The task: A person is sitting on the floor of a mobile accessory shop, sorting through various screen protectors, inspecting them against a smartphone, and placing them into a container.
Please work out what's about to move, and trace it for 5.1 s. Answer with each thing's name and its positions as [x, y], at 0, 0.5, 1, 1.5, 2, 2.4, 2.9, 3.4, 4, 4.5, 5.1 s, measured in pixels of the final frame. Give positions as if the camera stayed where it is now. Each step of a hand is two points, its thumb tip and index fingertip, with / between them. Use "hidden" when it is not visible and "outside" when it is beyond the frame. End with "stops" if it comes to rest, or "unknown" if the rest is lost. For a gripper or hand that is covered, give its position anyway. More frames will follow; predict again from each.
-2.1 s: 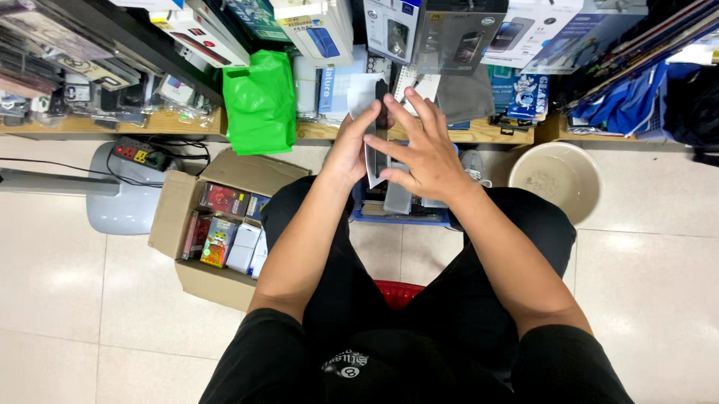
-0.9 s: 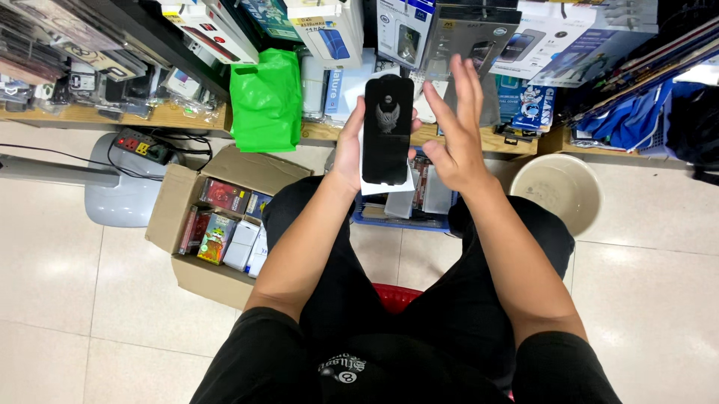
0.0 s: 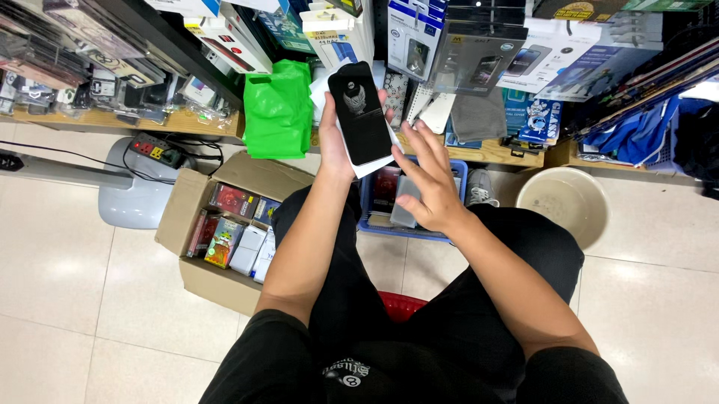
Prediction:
black screen protector with wing logo: [359, 113] [416, 131] [473, 124] [522, 127] [520, 136] [519, 130] [517, 123] [507, 117] [446, 124] [462, 153] [459, 169]
white paper sleeve: [368, 167] [395, 123] [385, 124] [387, 128] [397, 137] [400, 141] [403, 143] [405, 139] [415, 165] [425, 198] [412, 156]
left hand: [330, 90]/[376, 89] [407, 129]/[397, 95] [378, 118]/[383, 101] [380, 118]/[387, 113] [394, 125]/[399, 115] [399, 129]/[403, 124] [402, 130]/[405, 128] [405, 129]/[405, 116] [419, 151]/[425, 135] [437, 157]/[461, 155] [410, 129]/[410, 123]
right hand: [399, 200]/[391, 144] [406, 155]/[451, 101] [483, 125]/[481, 81] [559, 130]/[520, 78] [557, 127]/[518, 83] [555, 124]/[508, 101] [551, 117]/[505, 91] [546, 113]/[500, 82] [421, 142]/[474, 92] [526, 109]/[498, 77] [483, 124]/[453, 105]

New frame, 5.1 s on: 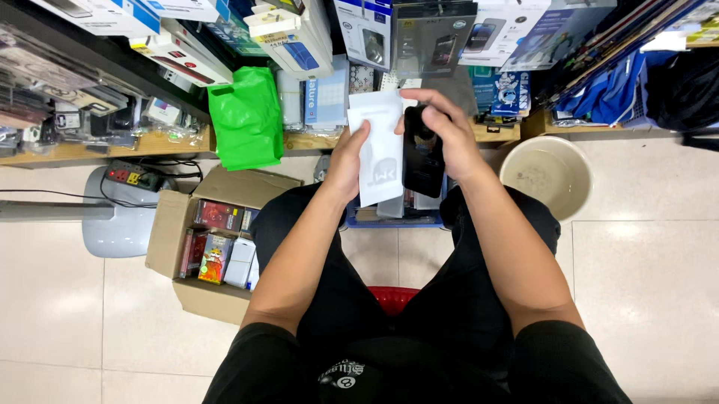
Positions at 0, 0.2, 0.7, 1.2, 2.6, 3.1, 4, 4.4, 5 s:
black screen protector with wing logo: [424, 155] [415, 157] [473, 113] [469, 125] [410, 117] hidden hidden hidden hidden
white paper sleeve: [377, 148] [365, 154] [381, 165] [429, 172] [400, 169] [356, 160] [359, 156] [385, 138] [418, 171]
left hand: [370, 121]/[372, 114] [368, 122]/[368, 107] [387, 139]/[386, 141] [414, 170]/[410, 171] [397, 143]/[394, 153] [380, 129]/[377, 141] [386, 135]/[382, 122] [342, 112]/[341, 103] [360, 120]/[361, 113]
right hand: [438, 107]/[409, 91] [399, 121]/[392, 95] [535, 58]/[480, 49] [519, 67]/[452, 73] [448, 92]/[399, 87] [415, 116]/[391, 116] [388, 132]/[389, 107] [413, 124]/[414, 128] [449, 183]/[444, 182]

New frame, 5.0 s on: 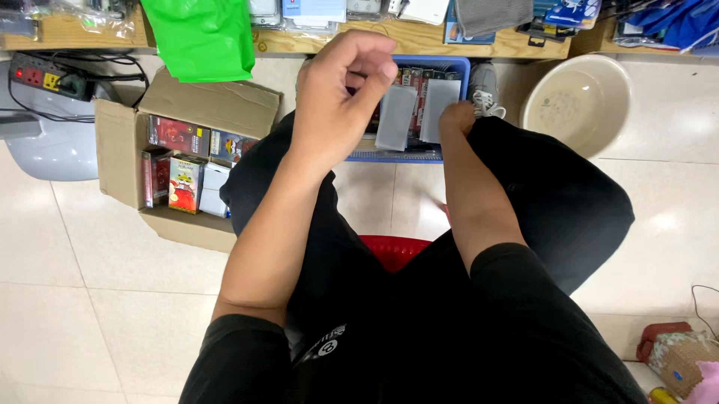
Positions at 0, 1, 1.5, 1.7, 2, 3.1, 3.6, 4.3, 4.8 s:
blue sleeve: hidden hidden hidden hidden hidden [383, 115] [382, 107] [401, 105] [410, 111]
stack of translucent white sleeves: [395, 118] [395, 118] [395, 118] [395, 118] [406, 99] [409, 105] [410, 105] [420, 108] [414, 121]
left hand: [391, 62]/[392, 46] [388, 65]/[380, 77] [399, 74]/[379, 94] [399, 82]/[380, 96] [404, 82]/[390, 86] [399, 85]/[389, 74] [404, 90]/[394, 75] [409, 102]/[401, 81] [403, 100]/[399, 79]
right hand: [462, 104]/[456, 102] [411, 112]/[426, 108] [405, 123]/[412, 121] [414, 122]/[415, 124] [384, 115]/[411, 108] [401, 117]/[426, 112] [396, 124]/[400, 112] [393, 121]/[410, 114] [400, 127]/[421, 124]

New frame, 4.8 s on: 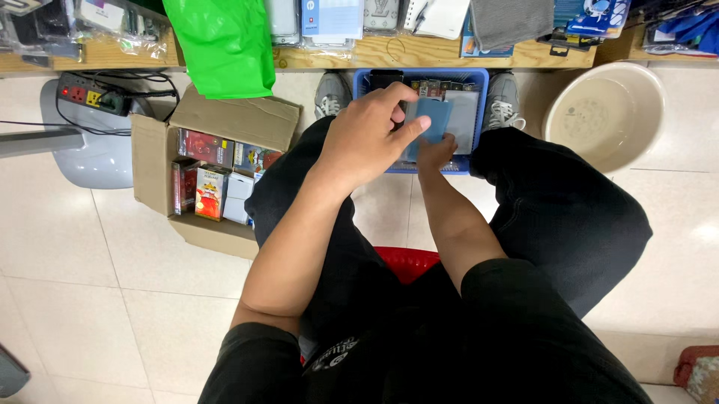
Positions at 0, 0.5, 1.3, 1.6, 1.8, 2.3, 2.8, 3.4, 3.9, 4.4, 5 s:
blue sleeve: [430, 123] [408, 47] [470, 97] [464, 106] [474, 116] [480, 131] [491, 179] [467, 212] [436, 235] [400, 227] [367, 196]
black privacy screen protector with printed text: hidden hidden [507, 10] [511, 18] [536, 49] [598, 50] [598, 92] [666, 75] [483, 154] [418, 148] [373, 111]
stack of translucent white sleeves: [435, 140] [427, 172] stops
left hand: [419, 120]/[415, 99] [379, 75]/[356, 42] [464, 131]/[461, 119] [444, 128]/[449, 112] [455, 146]/[457, 116] [458, 161]/[458, 129] [454, 164]/[531, 150] [467, 181]/[523, 172] [439, 118]/[520, 119] [378, 113]/[462, 107] [330, 85]/[390, 60]
right hand: [420, 139]/[441, 136] [414, 67]/[437, 79] [486, 62]/[492, 62] [507, 60]/[515, 55] [563, 24]/[550, 28] outside/[645, 6] outside/[612, 20] outside [627, 62]/[513, 54] [523, 167]/[510, 50] [392, 212]/[361, 150]

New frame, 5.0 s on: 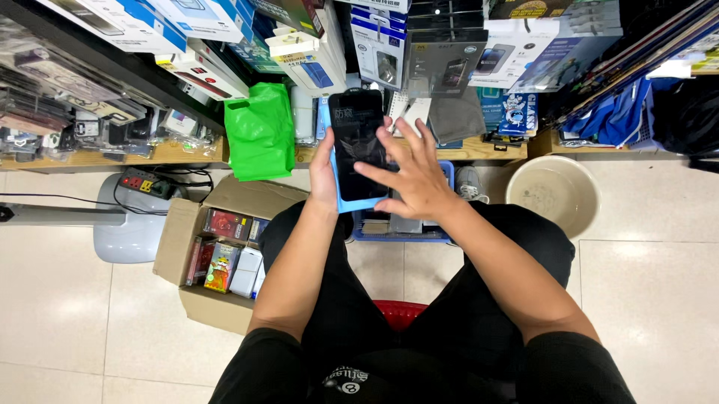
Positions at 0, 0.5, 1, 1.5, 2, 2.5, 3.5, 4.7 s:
blue sleeve: [357, 203] [361, 204] [379, 216] [380, 211] [382, 215] [334, 195] [339, 192] [359, 208]
black privacy screen protector with printed text: [359, 146] [366, 144] [393, 162] [389, 158] [395, 161] [340, 131] [337, 127] [380, 157]
left hand: [335, 129]/[369, 118] [338, 137]/[376, 127] [369, 148]/[413, 151] [375, 148]/[401, 134] [374, 148]/[407, 143] [307, 112]/[359, 106] [305, 119]/[354, 104] [356, 133]/[395, 134]
right hand: [373, 208]/[352, 165] [383, 201]/[360, 164] [419, 155]/[419, 96] [383, 183]/[373, 128] [401, 167]/[395, 109] [346, 227]/[327, 192] [353, 223]/[337, 182] [412, 169]/[404, 109]

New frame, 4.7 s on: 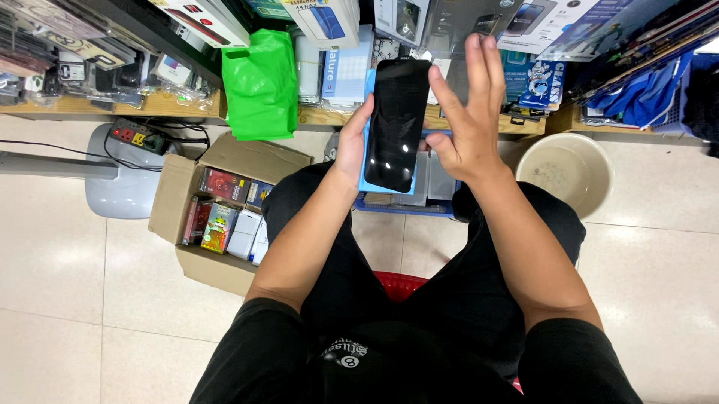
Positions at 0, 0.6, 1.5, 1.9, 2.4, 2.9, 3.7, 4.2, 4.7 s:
blue sleeve: [370, 180] [359, 164] [350, 149] [343, 141] [364, 133] [395, 131] [364, 119] [367, 111] [373, 94]
black privacy screen protector with printed text: [397, 125] [356, 98] [339, 92] [352, 97] [387, 117] [408, 128] [378, 125] [379, 117] [386, 119]
left hand: [373, 96]/[416, 100] [324, 77]/[376, 73] [301, 77]/[339, 49] [314, 77]/[362, 58] [351, 86]/[407, 75] [403, 120]/[406, 90] [367, 76]/[385, 78] [375, 88]/[388, 81] [372, 99]/[383, 63]
right hand: [436, 142]/[433, 70] [396, 177]/[382, 114] [381, 186]/[370, 133] [367, 200]/[351, 154] [388, 188]/[366, 141] [425, 153]/[412, 93] [364, 182]/[358, 135] [365, 181]/[358, 138] [410, 168]/[396, 116]

